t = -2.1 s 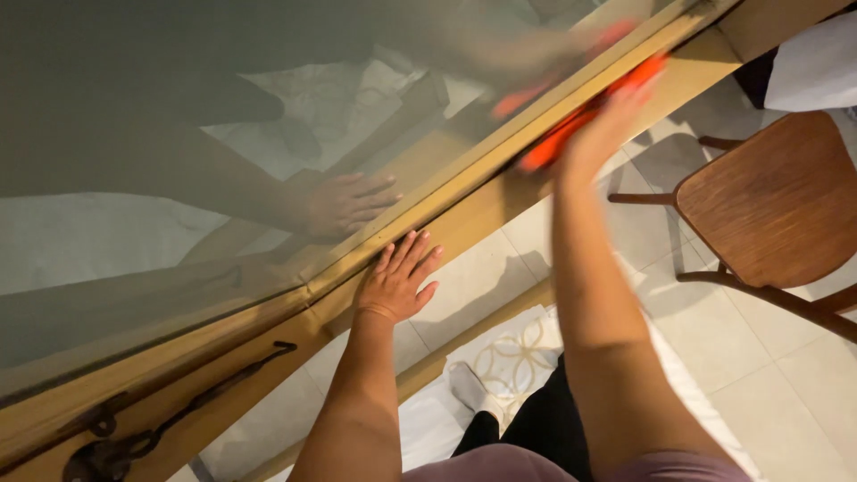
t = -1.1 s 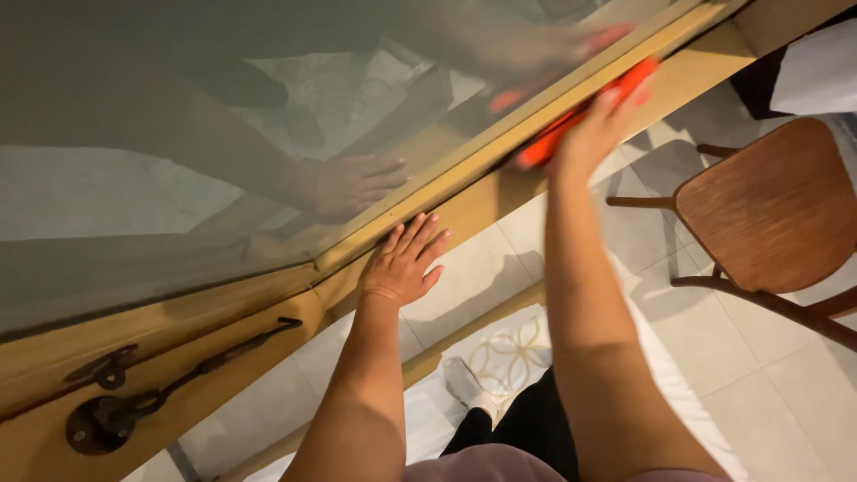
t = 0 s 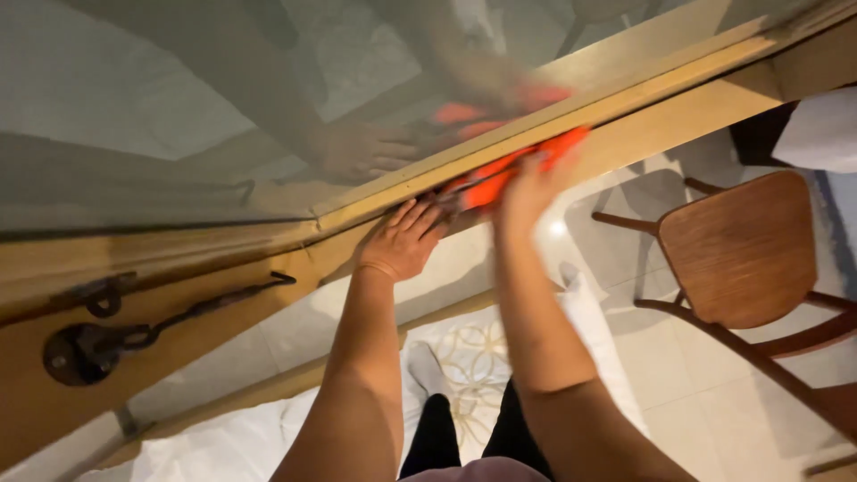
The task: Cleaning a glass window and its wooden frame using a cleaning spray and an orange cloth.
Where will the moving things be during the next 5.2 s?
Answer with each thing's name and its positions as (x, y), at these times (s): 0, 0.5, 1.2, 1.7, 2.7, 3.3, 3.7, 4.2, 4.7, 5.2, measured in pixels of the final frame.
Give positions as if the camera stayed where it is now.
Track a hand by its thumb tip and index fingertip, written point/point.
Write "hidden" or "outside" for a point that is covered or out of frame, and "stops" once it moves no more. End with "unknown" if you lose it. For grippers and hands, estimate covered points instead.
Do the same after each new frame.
orange cloth: (512, 170) (467, 169) (328, 234) (189, 189) hidden hidden hidden hidden hidden hidden
left hand: (431, 242)/(444, 219) (426, 273)/(422, 243) (317, 366)/(296, 354) (240, 261)/(133, 200) unknown
right hand: (524, 159)/(577, 124) (463, 157)/(505, 112) (325, 222)/(313, 204) (199, 223)/(111, 88) unknown

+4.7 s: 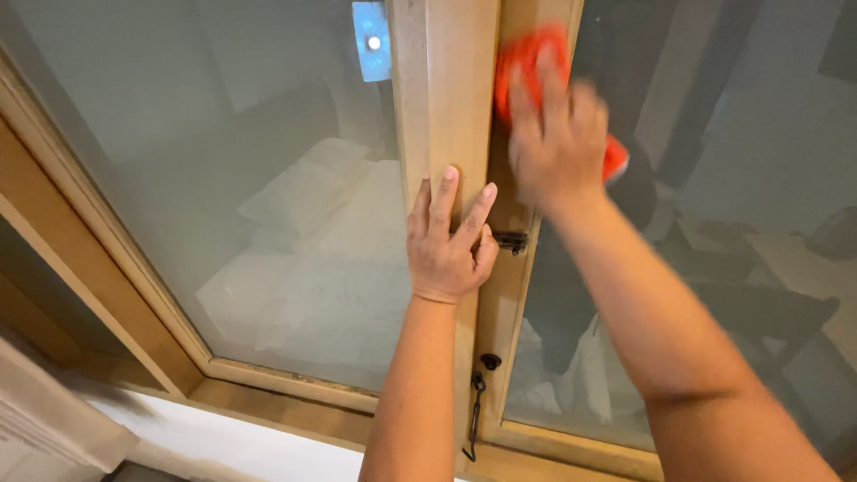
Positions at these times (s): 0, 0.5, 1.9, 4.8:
orange cloth: (546, 100) (535, 194) (522, 289) (502, 421)
left hand: (482, 228)/(493, 190) (480, 234)/(490, 197) (481, 284)/(467, 248) (491, 295)/(475, 270)
right hand: (529, 118)/(525, 71) (515, 197)/(509, 162) (517, 310)/(514, 278) (485, 423)/(476, 403)

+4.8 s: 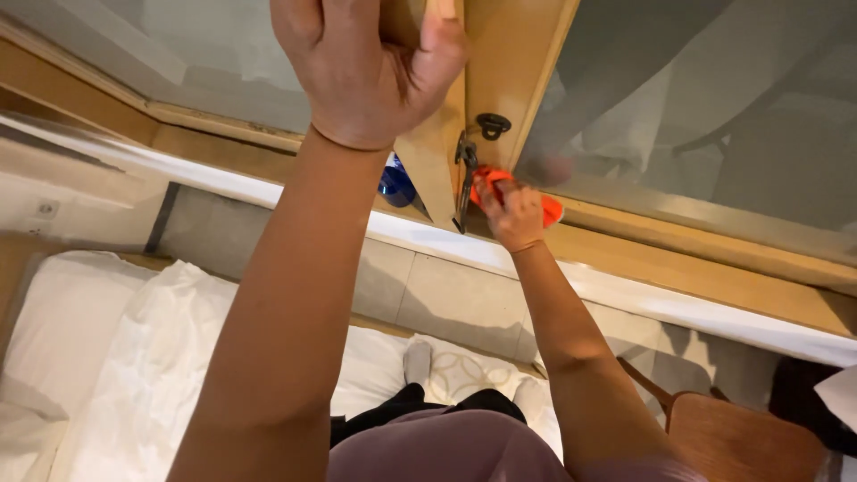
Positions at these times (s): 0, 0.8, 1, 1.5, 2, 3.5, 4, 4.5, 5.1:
orange cloth: (512, 197) hidden hidden hidden hidden outside outside outside (490, 30)
left hand: (444, 23)/outside (455, 52)/outside (452, 49)/outside (441, 50)/outside (439, 47)/outside (439, 42)/outside (416, 29)/outside (411, 36)/outside (418, 45)/outside

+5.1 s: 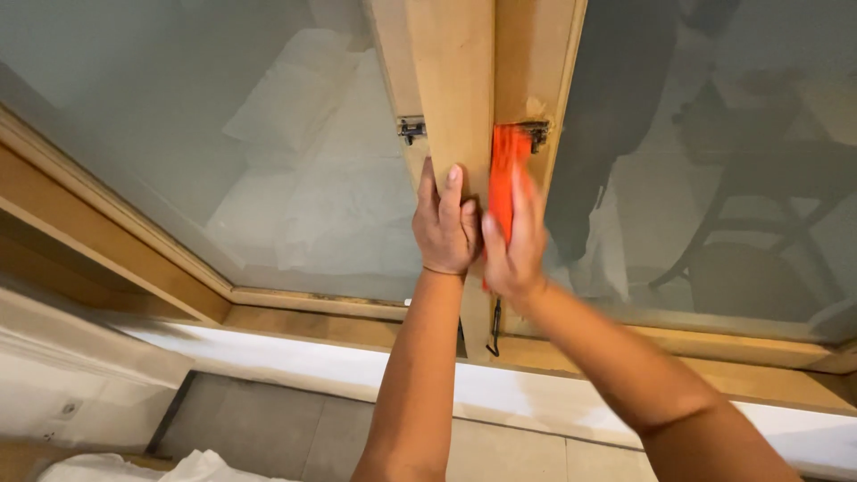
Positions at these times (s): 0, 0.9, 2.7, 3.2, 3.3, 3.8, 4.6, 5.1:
orange cloth: (505, 187) (500, 230) (506, 339) (517, 361) (510, 391) (510, 393) outside outside
right hand: (494, 219)/(514, 174) (502, 222)/(515, 185) (506, 345)/(515, 318) (510, 346)/(508, 327) (506, 365)/(506, 348) (507, 372)/(506, 353) outside outside

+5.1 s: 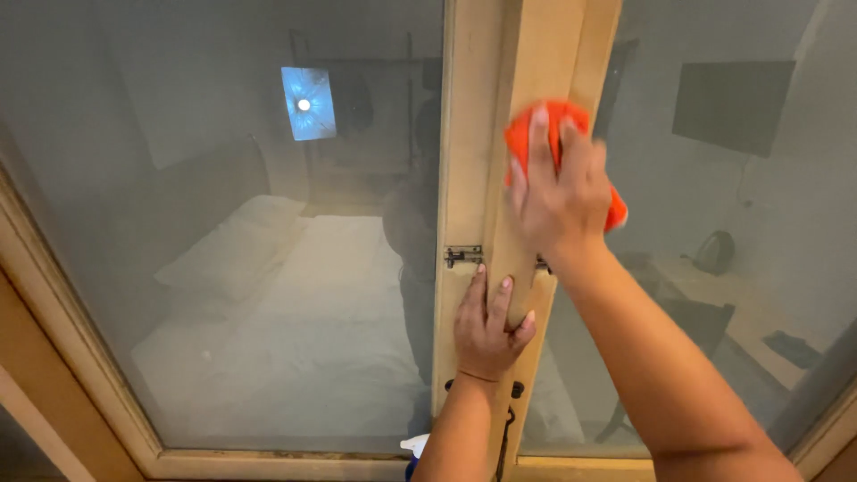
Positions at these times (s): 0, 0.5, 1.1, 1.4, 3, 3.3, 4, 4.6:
orange cloth: (556, 154) (553, 150) (556, 99) (561, 175) (548, 232) hidden hidden (519, 299)
left hand: (529, 311)/(507, 278) (529, 313)/(503, 282) (527, 312)/(506, 289) (534, 328)/(514, 284) (497, 391)/(491, 375) (493, 399)/(491, 380) (492, 410)/(487, 396) (490, 420)/(483, 407)
right hand: (523, 150)/(546, 97) (519, 170)/(541, 111) (528, 99)/(560, 52) (523, 185)/(546, 131) (521, 232)/(555, 188) unknown

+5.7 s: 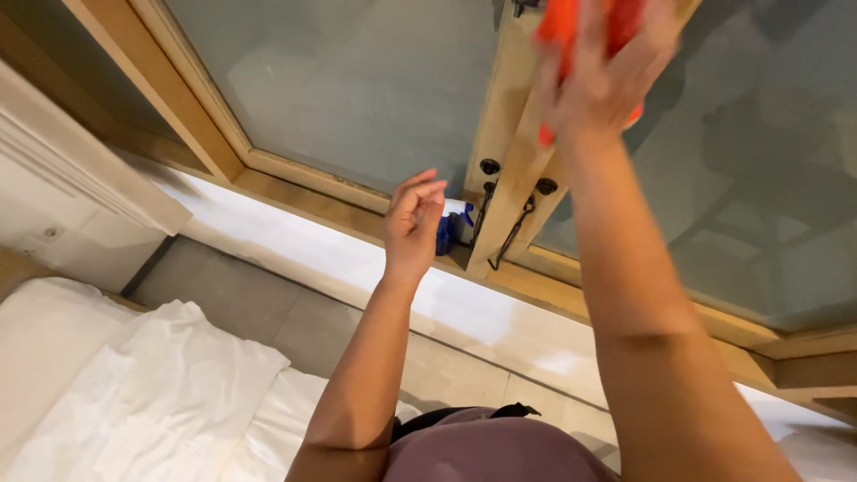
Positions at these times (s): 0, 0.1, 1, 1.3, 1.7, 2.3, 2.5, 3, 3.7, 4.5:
orange cloth: (592, 47) (597, 46) (523, 167) (592, 46) (525, 164) (528, 172) (535, 154) (510, 182) (472, 263) (491, 270)
left hand: (440, 198)/(444, 184) (440, 200)/(444, 186) (433, 208)/(439, 201) (430, 206)/(436, 201) (434, 207)/(440, 201) (488, 152)/(493, 136) (499, 138)/(503, 128) (499, 142)/(490, 149) stops
right hand: (550, 55)/outside (564, 29)/outside (502, 157)/(523, 137) (558, 67)/(594, 18) (511, 164)/(524, 142) (506, 178)/(523, 156) (513, 169)/(534, 142) (494, 192)/(516, 172) (485, 249)/(514, 236) (468, 260)/(462, 249)

